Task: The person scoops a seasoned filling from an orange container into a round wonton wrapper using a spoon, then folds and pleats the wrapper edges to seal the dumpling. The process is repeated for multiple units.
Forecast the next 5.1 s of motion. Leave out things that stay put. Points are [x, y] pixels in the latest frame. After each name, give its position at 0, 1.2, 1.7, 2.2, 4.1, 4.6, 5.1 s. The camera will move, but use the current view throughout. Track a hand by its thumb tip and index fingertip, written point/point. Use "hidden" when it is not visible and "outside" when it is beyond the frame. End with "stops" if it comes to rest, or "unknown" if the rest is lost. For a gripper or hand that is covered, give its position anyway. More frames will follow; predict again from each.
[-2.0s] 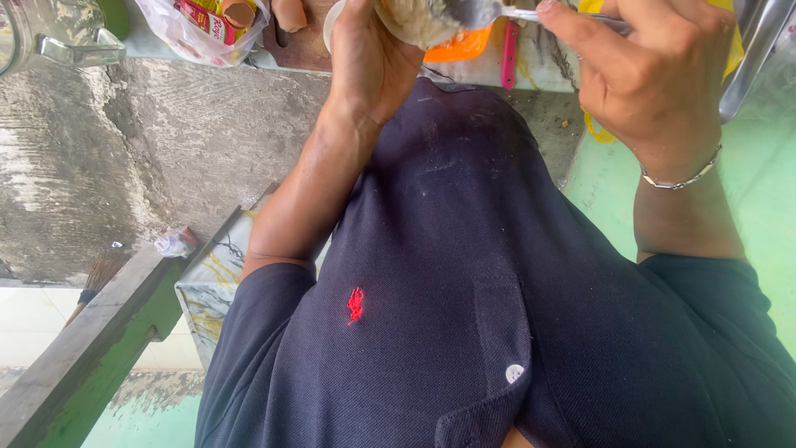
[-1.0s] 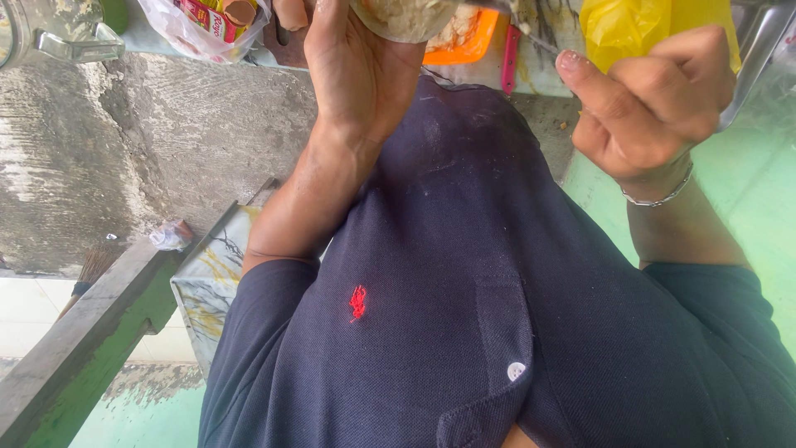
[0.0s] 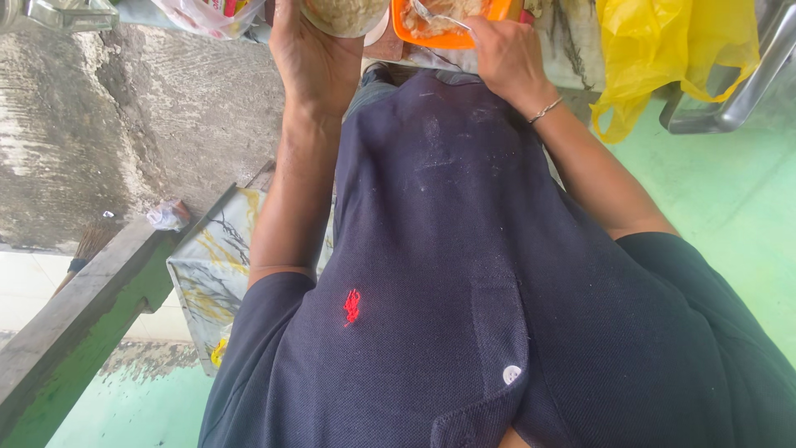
metal spoon: [450, 20] [502, 5] [463, 16] [462, 19] [461, 13] [449, 9] [489, 5]
round wonton wrapper with filling: [343, 12] [345, 13] [353, 13] [348, 8] [349, 18] [352, 16] [361, 13]
right hand: [467, 20]/[459, 10] [511, 6]/[512, 4] [471, 14]/[480, 25] [467, 8]/[483, 36] [482, 5]/[482, 6] [462, 10]/[462, 11] [502, 1]/[496, 9]

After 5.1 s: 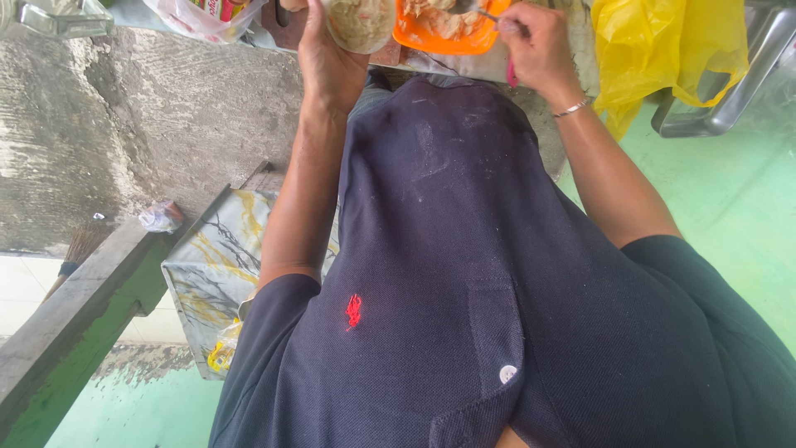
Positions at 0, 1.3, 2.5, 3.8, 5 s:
metal spoon: [486, 15] hidden [509, 16] hidden [489, 2]
round wonton wrapper with filling: [359, 21] [455, 33] [351, 26] [367, 24] [418, 5]
right hand: [499, 11]/[494, 19] [625, 30]/[619, 21] [515, 17]/[515, 5] unknown

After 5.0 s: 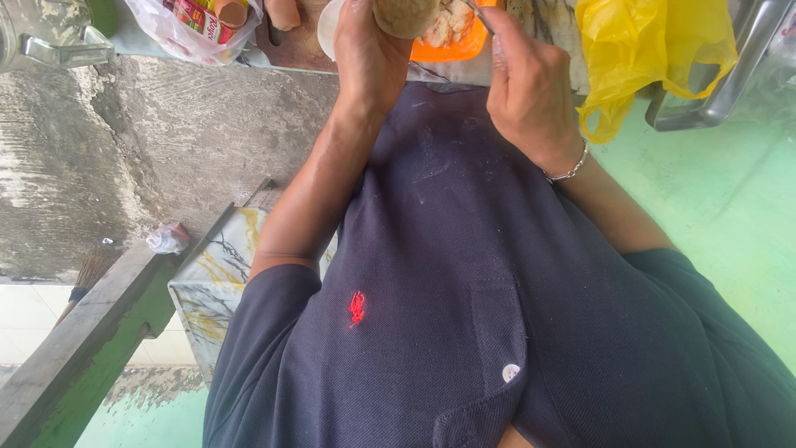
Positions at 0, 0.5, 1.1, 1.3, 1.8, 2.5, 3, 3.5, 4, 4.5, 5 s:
metal spoon: [473, 6] [452, 14] [477, 36] [479, 44] [478, 20] [528, 9] [565, 1] [514, 18] [471, 12] [490, 11] [564, 15]
round wonton wrapper with filling: [405, 14] [404, 21] [408, 32] [403, 31] [422, 36] [427, 29] [429, 29] [409, 19] [407, 19] [412, 24] [424, 33]
left hand: outside outside outside outside outside outside outside [341, 4]/outside [355, 9]/outside outside [347, 7]/outside
right hand: [496, 41]/[485, 11] [500, 51]/[475, 11] [534, 54]/[507, 37] [554, 51]/[524, 38] [579, 43]/[518, 21] [609, 34]/[569, 13] [628, 15]/[600, 5] [550, 42]/[537, 35] [505, 58]/[487, 8] [565, 40]/[533, 19] [603, 25]/[582, 15]

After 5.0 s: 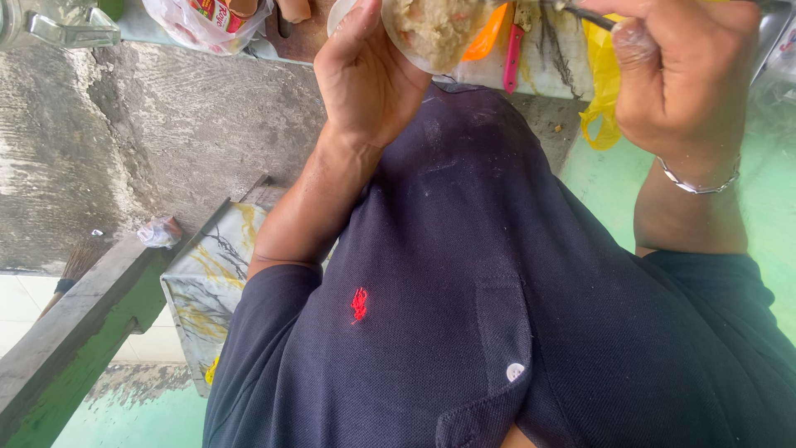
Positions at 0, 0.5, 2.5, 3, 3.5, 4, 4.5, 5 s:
metal spoon: [575, 11] [586, 7] [523, 27] [553, 16] [584, 12] [557, 40] [541, 54] [550, 35]
left hand: outside [370, 2]/outside outside outside outside [360, 8]/[386, 2] [352, 7]/outside [328, 14]/outside
right hand: [613, 22]/[592, 12] [623, 26]/[602, 13] [559, 51]/[540, 41] [617, 50]/[573, 11] [644, 57]/[620, 11] [657, 62]/[640, 38] [648, 83]/[629, 58] [630, 70]/[632, 30]

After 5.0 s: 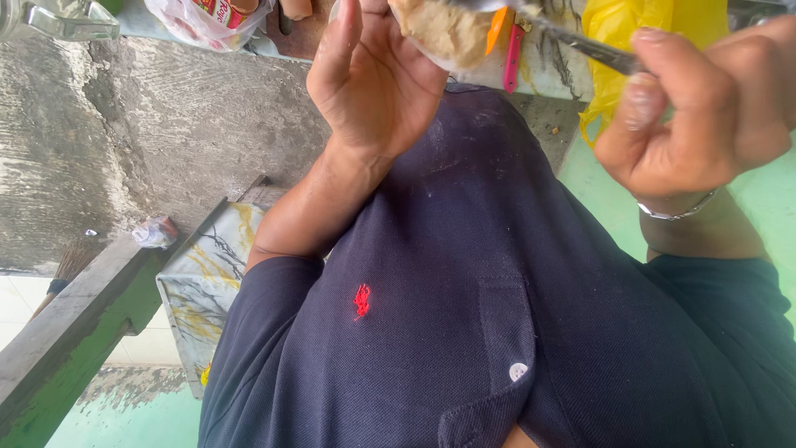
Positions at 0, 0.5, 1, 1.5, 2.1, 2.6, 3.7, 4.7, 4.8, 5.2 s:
metal spoon: [562, 35] [528, 27] [544, 54] [538, 50] [527, 51] [589, 16] hidden [603, 5] [570, 16] [515, 34]
round wonton wrapper with filling: [444, 30] [429, 41] [428, 37] [422, 36] [421, 31] [436, 34] [450, 48] [449, 42] [448, 37] [424, 26]
left hand: [339, 7]/outside [334, 50]/[414, 1] [317, 22]/[399, 7] [307, 40]/[392, 10] [311, 50]/[389, 4] [325, 54]/[408, 2] [326, 79]/[435, 3] [315, 95]/outside [329, 94]/outside [323, 62]/outside
right hand: [641, 72]/[644, 31] [593, 73]/[588, 26] [613, 97]/[597, 57] [613, 94]/[577, 50] [606, 99]/[578, 60] [651, 58]/[640, 16] [687, 33]/[677, 5] [663, 58]/[671, 10] [627, 67]/[639, 16] [570, 84]/[573, 40]

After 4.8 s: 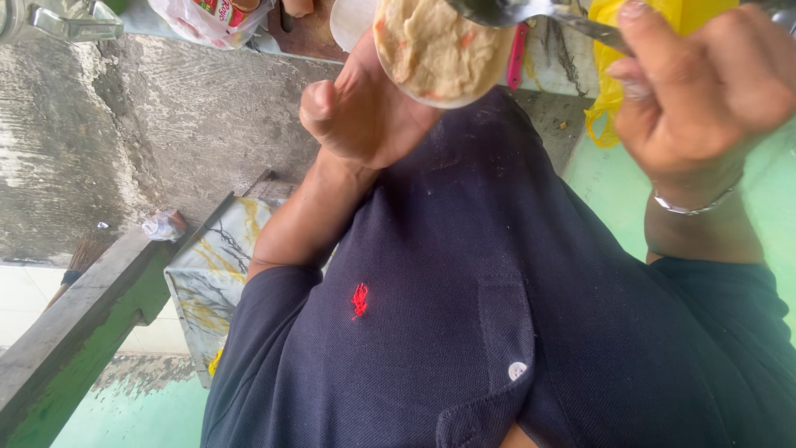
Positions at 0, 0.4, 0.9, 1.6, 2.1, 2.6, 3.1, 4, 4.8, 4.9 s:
metal spoon: [566, 17] [509, 38] [549, 23] [474, 56] [457, 67] [502, 32] [605, 9] hidden [662, 7] hidden
round wonton wrapper with filling: [443, 41] [420, 29] [416, 28] [385, 33] [392, 33] [393, 33] [408, 36] [413, 44] [397, 40] [401, 41]
left hand: [324, 99]/outside [319, 67]/outside [315, 73]/outside [304, 54]/[361, 7] [322, 15]/[358, 1] [319, 14]/outside [328, 10]/outside [316, 10]/outside [276, 38]/outside [283, 38]/outside
right hand: [623, 68]/[635, 17] [565, 86]/[567, 43] [589, 72]/[585, 55] [535, 86]/[522, 56] [513, 100]/[505, 71] [561, 73]/[546, 40] [661, 47]/[634, 20] [671, 43]/[664, 7] [662, 65]/[665, 20] [659, 63]/[663, 19]

